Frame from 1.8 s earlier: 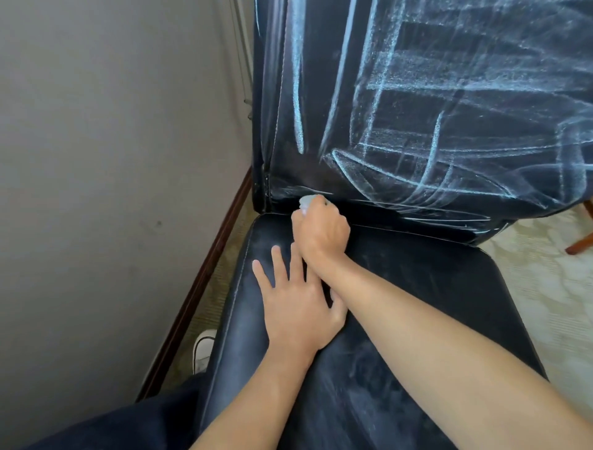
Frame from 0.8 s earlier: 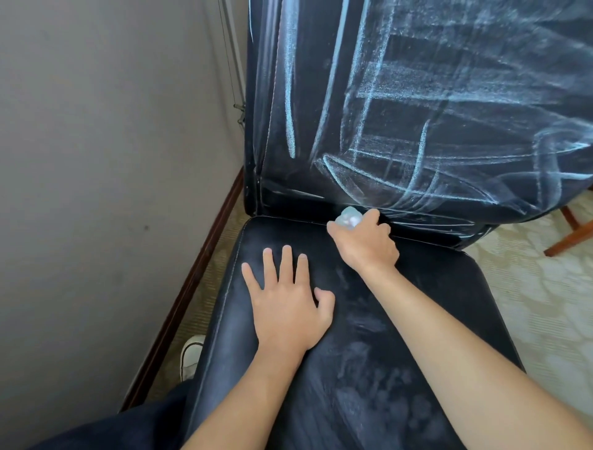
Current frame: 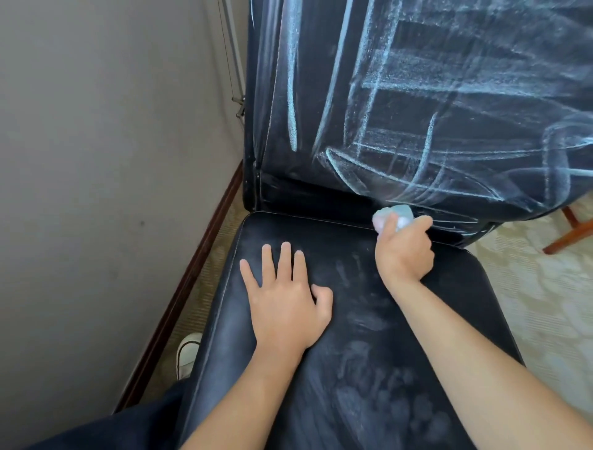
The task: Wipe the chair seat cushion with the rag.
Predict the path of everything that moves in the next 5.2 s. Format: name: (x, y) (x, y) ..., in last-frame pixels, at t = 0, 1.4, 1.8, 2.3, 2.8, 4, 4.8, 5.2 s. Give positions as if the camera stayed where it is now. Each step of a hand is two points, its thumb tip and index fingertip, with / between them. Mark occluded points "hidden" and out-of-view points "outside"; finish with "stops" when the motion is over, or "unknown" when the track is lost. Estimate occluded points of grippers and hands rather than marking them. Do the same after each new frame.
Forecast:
pale blue and pink rag: (393, 218) (265, 213) (420, 239) (479, 237) (418, 229) (456, 229) (482, 242) (443, 239)
black leather swivel chair: (363, 215) (363, 215) (363, 215) (366, 216) (361, 215) (350, 213) stops
left hand: (311, 287)/(295, 258) (301, 289)/(297, 273) (304, 288)/(295, 275) (406, 278)/(397, 244) (373, 275)/(367, 255) (368, 276)/(358, 259) (389, 275)/(379, 247) (393, 275)/(384, 245)
right hand: (401, 216)/(416, 230) (293, 218)/(271, 209) (424, 257)/(422, 233) (485, 238)/(494, 245) (429, 231)/(435, 231) (452, 222)/(456, 235) (483, 248)/(481, 244) (453, 261)/(451, 241)

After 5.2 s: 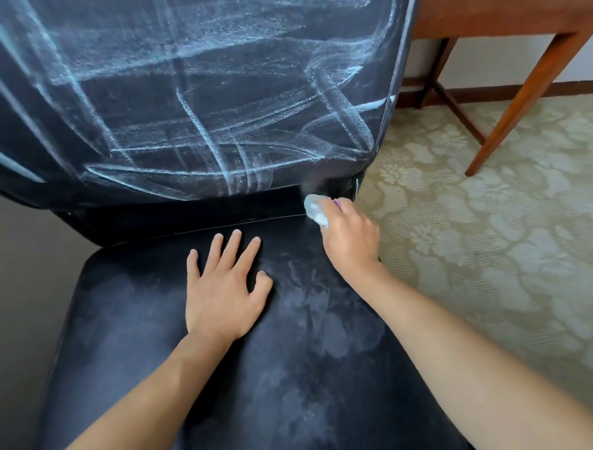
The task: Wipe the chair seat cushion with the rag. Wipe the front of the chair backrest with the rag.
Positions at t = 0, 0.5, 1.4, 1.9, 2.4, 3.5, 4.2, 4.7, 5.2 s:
pale blue and pink rag: (318, 209) (376, 239) (444, 306) (532, 272) (450, 300) (555, 257) outside hidden outside
black leather swivel chair: (218, 213) (247, 210) (301, 223) (294, 218) stops
left hand: (259, 270)/(254, 238) (283, 272)/(277, 238) (439, 334)/(422, 287) (433, 329)/(416, 284) (404, 318)/(400, 282) (436, 354)/(423, 300) outside (554, 258)/outside (544, 239)/(580, 147)
right hand: (333, 228)/(326, 208) (379, 255)/(388, 246) (442, 303)/(444, 307) (532, 257)/(536, 286) (454, 300)/(450, 298) (562, 246)/(553, 246) outside unknown

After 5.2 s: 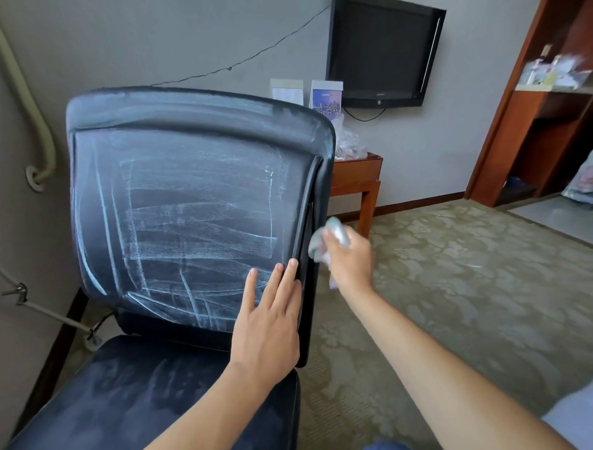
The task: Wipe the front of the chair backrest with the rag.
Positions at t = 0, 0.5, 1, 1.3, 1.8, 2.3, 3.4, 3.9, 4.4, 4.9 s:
pale blue and pink rag: (329, 241) (324, 219) (327, 177) (311, 314) (324, 265) (310, 326) (298, 239) (308, 357) (278, 248) (244, 313)
black leather swivel chair: (202, 336) (202, 336) (202, 336) (202, 336) (202, 336) (202, 338) (208, 341) (206, 338) (207, 339) (179, 334)
left hand: (285, 322)/(289, 281) (285, 325)/(288, 280) (284, 318)/(290, 274) (267, 363)/(274, 316) (277, 435)/(274, 399) (280, 429)/(273, 390) (279, 433)/(273, 394) (265, 442)/(268, 395) outside/(240, 442) (250, 444)/(240, 416)
right hand: (323, 227)/(322, 240) (323, 203)/(321, 215) (329, 167)/(325, 183) (311, 310)/(304, 320) (322, 260)/(323, 261) (312, 311)/(311, 326) (301, 238)/(309, 236) (311, 366)/(314, 358) (282, 258)/(279, 241) (273, 319)/(253, 309)

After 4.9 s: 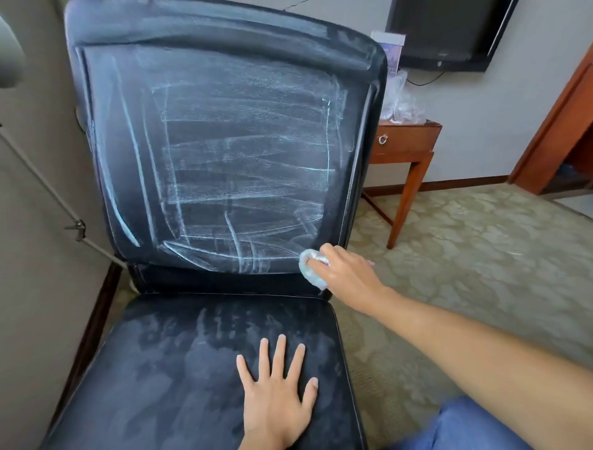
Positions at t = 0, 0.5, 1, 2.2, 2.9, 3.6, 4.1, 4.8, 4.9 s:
pale blue and pink rag: (314, 267) (308, 225) (296, 139) (144, 188) (23, 127) (48, 87) (124, 287) outside outside
black leather swivel chair: (232, 283) (233, 285) (209, 289) (206, 289) (184, 293) (184, 293) (183, 294) (171, 285) (168, 286)
left hand: (314, 391)/(299, 364) (254, 399)/(244, 363) (258, 398)/(241, 365) (111, 311)/(101, 260) (74, 309)/(71, 264) (66, 306)/(64, 255) (62, 293)/(64, 253) (108, 219)/(61, 178) (108, 216)/(67, 177)
right hand: (343, 276)/(325, 264) (330, 229)/(315, 218) (306, 154)/(300, 131) (177, 203)/(151, 181) (50, 150)/(27, 119) (74, 108)/(58, 81) (151, 302)/(132, 285) outside outside/(13, 52)

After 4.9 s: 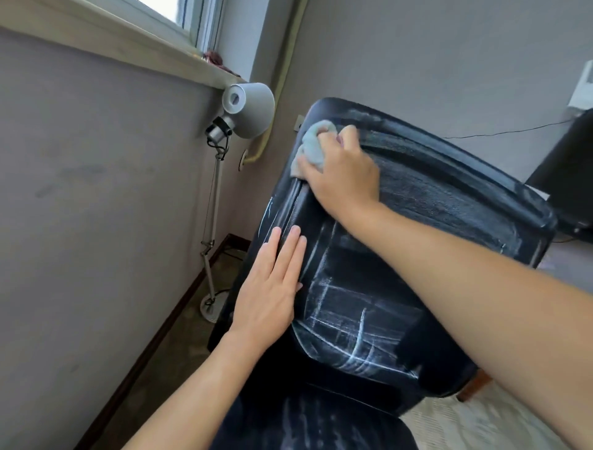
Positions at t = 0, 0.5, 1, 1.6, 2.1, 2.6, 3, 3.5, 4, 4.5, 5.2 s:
pale blue and pink rag: (313, 147) (352, 141) (326, 174) (389, 257) (527, 271) (546, 267) (531, 277) (519, 301) (539, 262) (456, 339) (384, 407)
black leather swivel chair: (334, 380) (325, 378) (330, 380) (378, 393) (375, 390) (399, 391) (407, 398) (401, 397) (397, 396) (399, 399) (374, 396)
left hand: (297, 278)/(293, 236) (305, 278)/(296, 235) (306, 279)/(296, 237) (364, 268)/(382, 216) (502, 271)/(523, 238) (546, 276)/(538, 249) (521, 274)/(519, 259) (506, 304)/(515, 289) (530, 266)/(524, 251) (429, 348)/(463, 329) (371, 422)/(383, 400)
right hand: (302, 156)/(321, 143) (346, 151)/(362, 144) (327, 187)/(339, 174) (406, 255)/(383, 250) (509, 297)/(520, 302) (499, 302)/(498, 305) (506, 303)/(500, 304) (494, 306)/(501, 306) (502, 305)/(499, 306) (514, 320)/(497, 309) (498, 317)/(497, 310)

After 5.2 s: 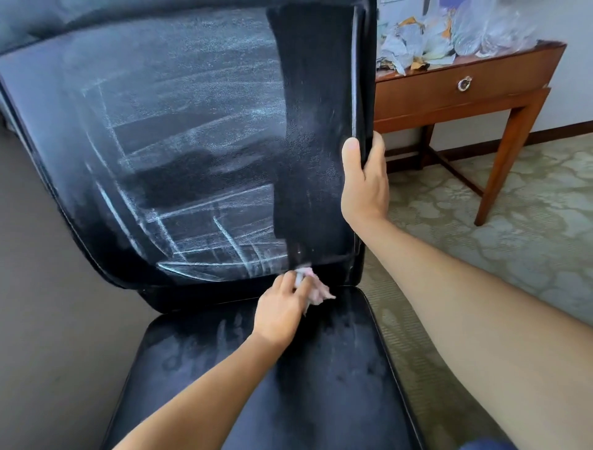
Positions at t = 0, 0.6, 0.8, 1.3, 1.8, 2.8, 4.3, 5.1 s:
pale blue and pink rag: (312, 287) (316, 241) (312, 280) (270, 181) (294, 267) (279, 278) (249, 288) (178, 295)
black leather swivel chair: (255, 291) (253, 291) (252, 290) (254, 287) (251, 287) (244, 291) (238, 292) (231, 296)
left hand: (303, 305)/(310, 281) (296, 230)/(301, 221) (300, 274)/(300, 263) (241, 169)/(249, 167) (282, 280)/(282, 260) (268, 341)/(253, 306) (238, 350)/(228, 319) (225, 354)/(222, 320)
right hand: (355, 142)/(371, 132) (354, 141)/(368, 133) (356, 140)/(368, 133) (357, 141)/(367, 133) (357, 141)/(363, 134) (281, 276)/(280, 239) (259, 276)/(267, 265) (176, 287)/(185, 277)

